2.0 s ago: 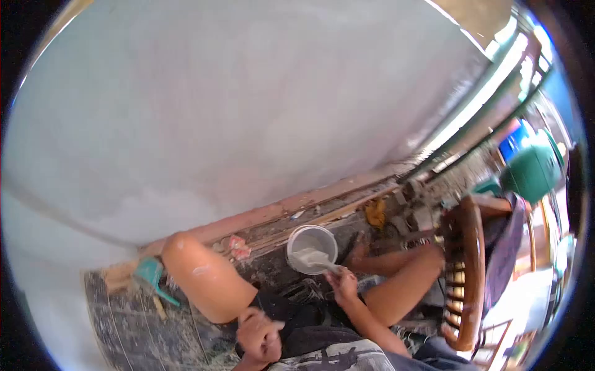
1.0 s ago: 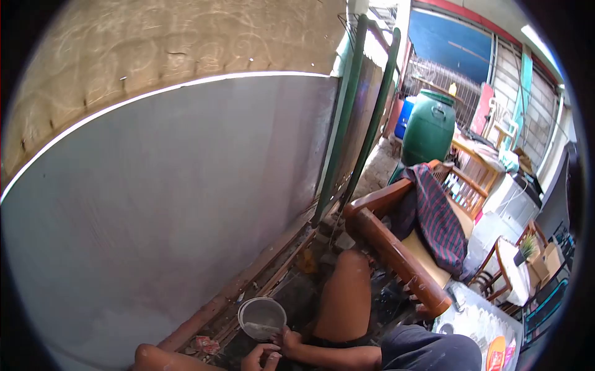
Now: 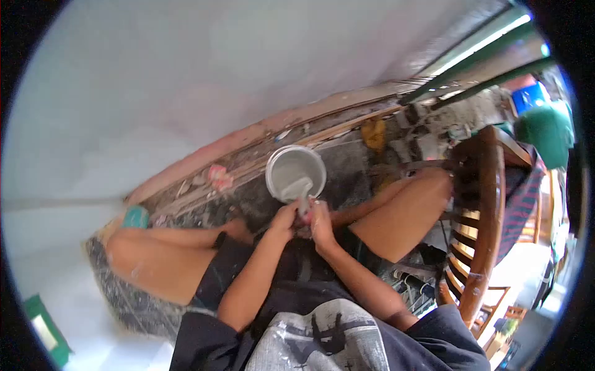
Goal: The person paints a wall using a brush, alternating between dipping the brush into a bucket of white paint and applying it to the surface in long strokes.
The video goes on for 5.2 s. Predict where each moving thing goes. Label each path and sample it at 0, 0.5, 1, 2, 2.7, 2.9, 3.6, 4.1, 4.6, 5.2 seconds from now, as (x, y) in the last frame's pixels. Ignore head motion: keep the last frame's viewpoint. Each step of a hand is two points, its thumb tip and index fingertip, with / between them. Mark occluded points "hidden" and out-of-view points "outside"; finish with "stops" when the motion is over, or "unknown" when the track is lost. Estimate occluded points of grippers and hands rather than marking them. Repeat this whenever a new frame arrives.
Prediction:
wide paint brush: (300, 194) (298, 186) (273, 168) (221, 131) (176, 88) (203, 126) (198, 116) (215, 127) (223, 129) (208, 119)
left hand: (299, 197)/(307, 203) (266, 192)/(269, 191) (238, 203)/(245, 203) (236, 216)/(249, 216) (228, 224)/(241, 219) (231, 225)/(243, 219) (235, 234)/(249, 226) (243, 227)/(258, 223) (248, 221)/(261, 219) (256, 215)/(266, 216)
right hand: (313, 200)/(309, 204) (302, 204)/(305, 194) (278, 186)/(272, 186) (223, 150)/(224, 145) (188, 117)/(186, 121) (206, 142)/(206, 140) (207, 141)/(209, 140) (223, 148)/(226, 146) (230, 150)/(230, 147) (221, 140)/(221, 142)

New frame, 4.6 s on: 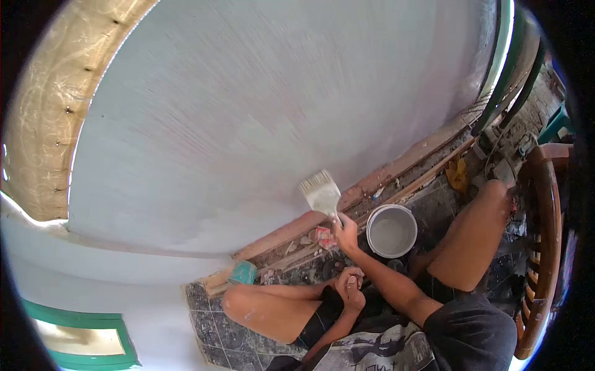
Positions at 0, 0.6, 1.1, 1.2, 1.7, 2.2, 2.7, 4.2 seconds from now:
wide paint brush: (324, 199) (311, 192) (317, 201) (319, 207) (291, 212) (325, 223) (391, 231) (390, 228)
left hand: (350, 276)/(360, 273) (356, 270)/(364, 270) (356, 266)/(364, 265) (353, 265)/(361, 263) (334, 281)/(341, 271) (322, 289)/(330, 278) (312, 277)/(323, 267) (312, 271)/(325, 268)
right hand: (333, 217)/(333, 214) (325, 209)/(324, 210) (326, 216)/(325, 216) (325, 223)/(323, 221) (302, 228)/(303, 223) (349, 231)/(352, 220) (395, 226)/(398, 222) (396, 223)/(398, 220)

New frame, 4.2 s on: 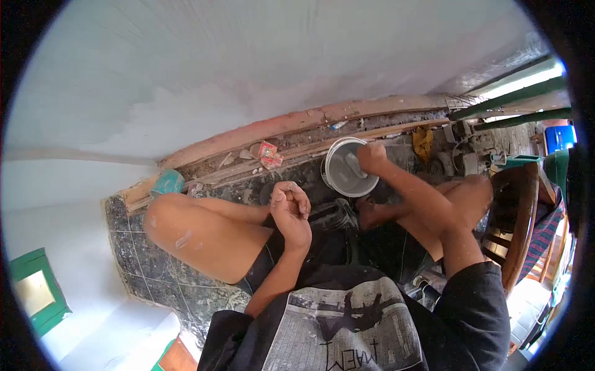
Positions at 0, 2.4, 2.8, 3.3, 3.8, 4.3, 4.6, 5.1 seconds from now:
wide paint brush: (356, 164) (369, 172) (381, 164) (383, 172) (344, 131) (299, 109) (296, 123) (307, 88)
right hand: (365, 161)/(366, 158) (381, 177)/(384, 171) (402, 167)/(402, 164) (398, 175)/(403, 178) (364, 149)/(361, 153) (304, 127)/(300, 135) (301, 136)/(298, 144) (308, 113)/(303, 121)

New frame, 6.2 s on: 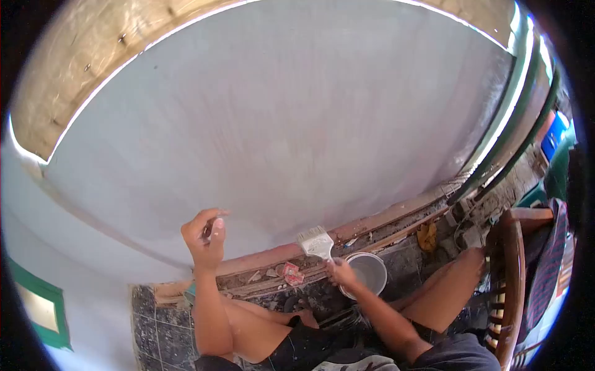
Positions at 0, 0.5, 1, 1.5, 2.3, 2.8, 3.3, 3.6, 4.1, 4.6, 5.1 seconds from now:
wide paint brush: (319, 246) (380, 273) (378, 280) (381, 271) (394, 264) (383, 259) (388, 256) (395, 260) (411, 254) (447, 223) (401, 273)
left hand: (220, 219)/(224, 217) (228, 217)/(239, 218) (335, 280)/(347, 286) (327, 281)/(338, 280) (356, 272)/(364, 272) (362, 265)/(366, 270) (363, 262)/(371, 268) (372, 262)/(379, 270) (350, 242)/(362, 236) (208, 292)/(220, 267) (198, 294)/(199, 272)
right hand: (326, 260)/(325, 266) (390, 271)/(392, 258) (385, 280)/(382, 271) (390, 274)/(388, 264) (401, 260)/(402, 260) (388, 258)/(389, 258) (394, 256)/(392, 248) (399, 258)/(399, 252) (419, 263)/(418, 253) (466, 226)/(465, 227) (406, 287)/(402, 293)

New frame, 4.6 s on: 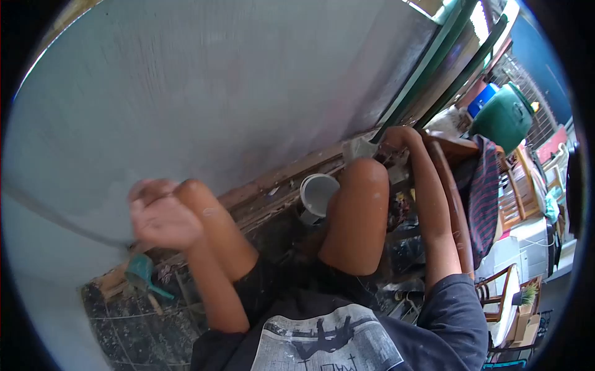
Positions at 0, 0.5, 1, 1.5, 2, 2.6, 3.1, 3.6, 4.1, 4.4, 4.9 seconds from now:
wide paint brush: (364, 150) (328, 207) (326, 211) (290, 190) (256, 175) (258, 156) (255, 176) (252, 178) (259, 151) (256, 172) (304, 168)
left hand: (136, 212)/(146, 182) (128, 229)/(128, 208) (125, 200)/(134, 185) (180, 141)/(182, 145) (171, 151)/(174, 154) (163, 148)/(167, 154) (158, 146)/(162, 151) (148, 149)/(154, 154) (144, 153)/(151, 156) (148, 145)/(155, 147) (151, 134)/(165, 136)
right hand: (385, 151)/(384, 153) (336, 219)/(334, 226) (334, 223)/(335, 231) (299, 204)/(297, 208) (262, 186)/(262, 195) (268, 169)/(263, 173) (261, 187)/(261, 195) (260, 189)/(261, 192) (267, 165)/(265, 173) (263, 182)/(262, 191) (314, 182)/(316, 181)

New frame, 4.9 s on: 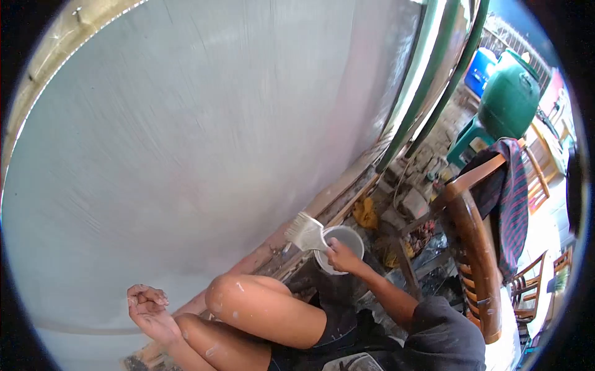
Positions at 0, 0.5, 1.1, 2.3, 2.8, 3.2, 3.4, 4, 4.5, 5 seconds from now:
wide paint brush: (311, 237) (348, 250) (354, 251) hidden (348, 251) (347, 251) (345, 252) (341, 254) (349, 251) (348, 253)
left hand: (128, 299)/(143, 291) (137, 277)/(151, 270) (220, 305)/(222, 301) (201, 297)/(202, 293) (206, 294)/(200, 289) (195, 294)/(192, 288) (195, 294)/(191, 289) (193, 297)/(191, 291) stops
right hand: (325, 252)/(327, 248) (361, 258)/(367, 251) (364, 249)/(371, 248) (341, 249)/(346, 249) (358, 248)/(364, 249) (364, 245)/(364, 242) (359, 248)/(357, 246) (356, 252)/(354, 249) (361, 249)/(364, 245) (358, 254)/(359, 251)

